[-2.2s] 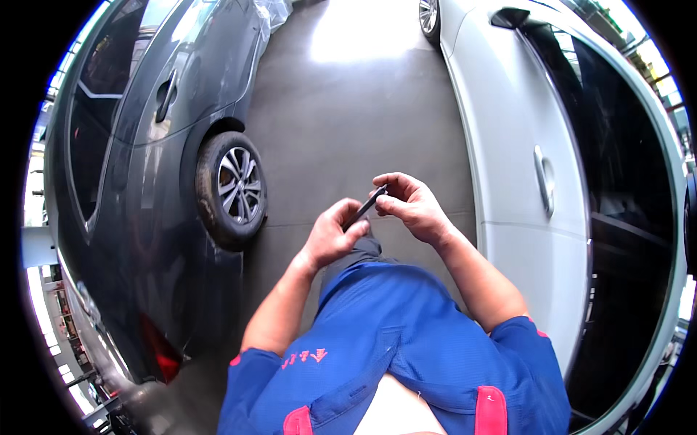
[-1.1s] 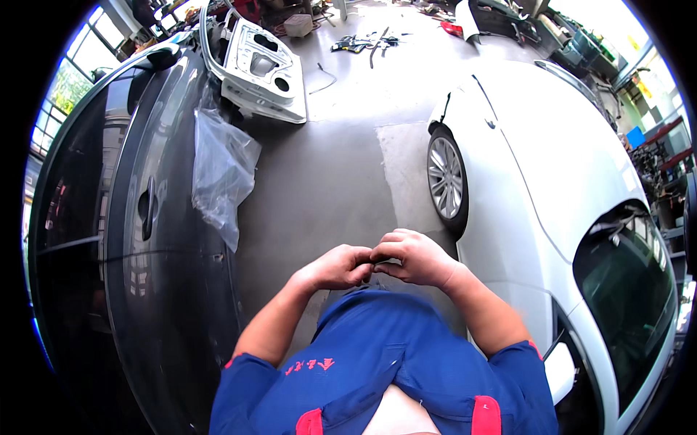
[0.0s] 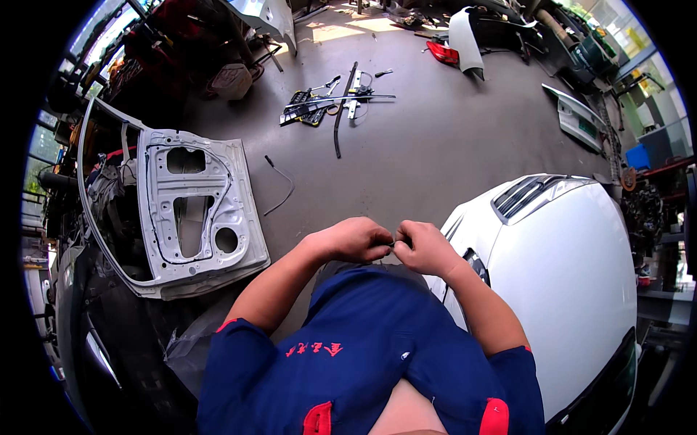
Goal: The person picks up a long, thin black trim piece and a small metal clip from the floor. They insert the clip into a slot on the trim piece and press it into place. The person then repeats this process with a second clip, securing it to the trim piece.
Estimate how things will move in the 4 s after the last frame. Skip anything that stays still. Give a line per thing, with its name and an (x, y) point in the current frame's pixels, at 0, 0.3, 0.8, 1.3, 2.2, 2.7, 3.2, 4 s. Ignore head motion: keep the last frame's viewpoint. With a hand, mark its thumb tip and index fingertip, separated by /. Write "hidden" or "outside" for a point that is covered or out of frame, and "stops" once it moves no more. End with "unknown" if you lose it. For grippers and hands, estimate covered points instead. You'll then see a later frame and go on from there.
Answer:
small black clip: (393, 243) (430, 135) (540, 102) (436, 22) (378, 66) (370, 75) (371, 73) (375, 57)
silver and black hand tool: hidden hidden (317, 34) (316, 54) (327, 110) (315, 126) (310, 124) (310, 124)
left hand: (385, 250)/(381, 247) (419, 135)/(409, 136) (310, 47)/(313, 52) (317, 62)/(314, 65) (322, 116)/(323, 118) (304, 133)/(303, 136) (324, 117)/(324, 120) (341, 99)/(340, 100)
right hand: (400, 243)/(406, 242) (439, 135)/(443, 134) (537, 93)/(538, 95) (436, 19)/(436, 20) (377, 64)/(376, 66) (369, 73)/(369, 75) (370, 71)/(370, 73) (374, 55)/(375, 58)

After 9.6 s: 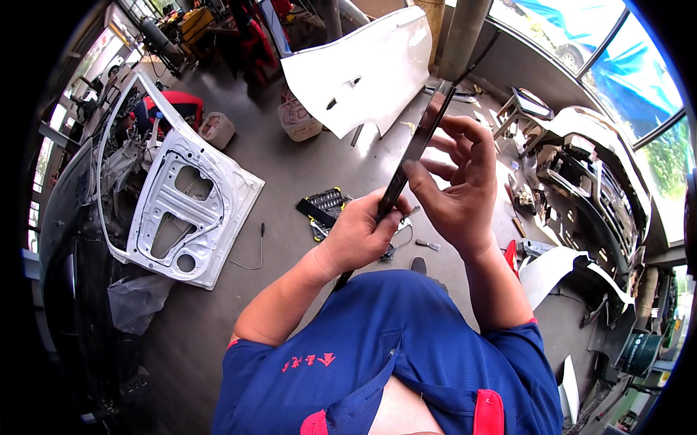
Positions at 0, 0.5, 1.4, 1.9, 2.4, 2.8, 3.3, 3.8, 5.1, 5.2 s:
long glossy black trim strip: (392, 192) (395, 191) (381, 196) (384, 198) (377, 203) (362, 202) (359, 189) (353, 187) (328, 172) (333, 176)
small black clip: hidden hidden hidden hidden hidden (384, 132) (383, 130) (374, 127) (315, 155) (318, 152)
left hand: (398, 213)/(404, 210) (397, 217)/(401, 213) (385, 225)/(391, 226) (381, 228)/(389, 226) (379, 228)/(383, 226) (370, 223)/(376, 223) (363, 213)/(370, 209) (359, 209)/(363, 204) (352, 195)/(365, 175) (355, 196)/(365, 183)
right hand: (409, 166)/(438, 122) (418, 155)/(453, 126) (422, 140)/(439, 114) (411, 149)/(440, 116) (409, 137)/(433, 113) (421, 115)/(403, 113) (372, 149)/(370, 140) (364, 170)/(393, 138) (332, 178)/(323, 161) (336, 174)/(328, 160)

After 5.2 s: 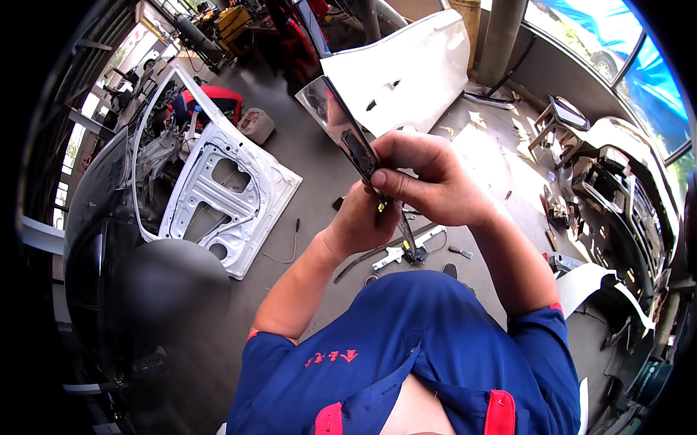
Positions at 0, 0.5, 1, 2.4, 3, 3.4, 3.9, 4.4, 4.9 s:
long glossy black trim strip: (370, 176) (379, 169) (380, 168) (348, 191) (362, 239) (361, 220) (356, 223) (372, 216) (335, 234)
small black clip: (357, 152) (369, 148) (364, 139) (350, 198) (355, 212) (359, 220) (352, 223) (355, 227) (328, 248)
left hand: (391, 197)/(402, 185) (394, 216)/(412, 186) (383, 168)/(411, 170) (376, 201)/(356, 170) (381, 231)/(370, 206) (371, 242)/(375, 198) (334, 217)/(347, 198) (337, 233)/(354, 207) (319, 248)/(329, 228)
right hand: (374, 174)/(367, 161) (386, 178)/(382, 168) (394, 171)/(381, 146) (360, 209)/(357, 209) (368, 235)/(367, 241) (368, 225)/(370, 230) (363, 235)/(366, 233) (371, 240)/(370, 226) (332, 245)/(337, 244)

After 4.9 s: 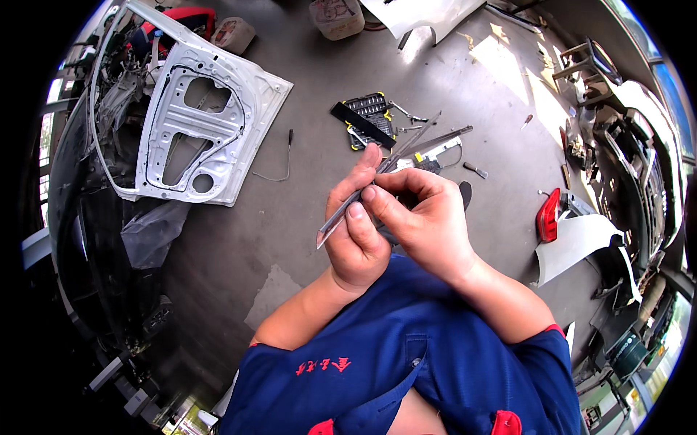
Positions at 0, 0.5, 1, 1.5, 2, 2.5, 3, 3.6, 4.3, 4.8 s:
long glossy black trim strip: (376, 175) (345, 189) (348, 183) (348, 198) (360, 207) (371, 204) (380, 208) (376, 201) stops
small black clip: (363, 196) (335, 211) (347, 200) (335, 222) (341, 227) (342, 223) (350, 223) (368, 213) (363, 212) (357, 216)
left hand: (354, 203)/(364, 166) (320, 223)/(330, 186) (326, 218)/(326, 175) (323, 230)/(336, 188) (324, 237)/(337, 198) (316, 234)/(336, 194) (313, 238)/(336, 210) (320, 243)/(337, 217) (320, 251)/(335, 223) (306, 251)/(320, 219)
right hand: (371, 193)/(375, 187) (338, 212)/(347, 213) (355, 218)/(358, 191) (340, 219)/(346, 212) (357, 218)/(365, 220) (366, 215)/(377, 217) (378, 216)/(391, 218) (374, 214)/(386, 205) (370, 220)/(380, 208) (384, 208)/(401, 207)

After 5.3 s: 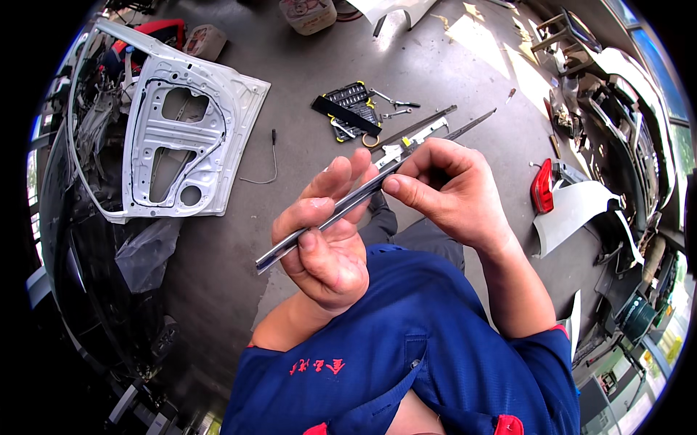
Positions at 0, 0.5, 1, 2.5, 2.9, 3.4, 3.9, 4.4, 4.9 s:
long glossy black trim strip: (376, 182) (373, 179) (370, 144) (484, 117) (481, 125) (475, 123) (484, 113) (480, 105) (480, 104)
small black clip: (357, 198) (348, 191) (325, 114) (447, 79) (449, 90) (436, 78) (449, 71) (438, 59) (435, 53)
right hand: (387, 186)/(407, 185) (385, 170)/(406, 152) (385, 168)/(395, 166) (508, 152)/(507, 154) (506, 163)/(491, 158) (498, 153)/(485, 156) (510, 157)/(502, 146) (511, 141)/(509, 148) (510, 140)/(505, 153)

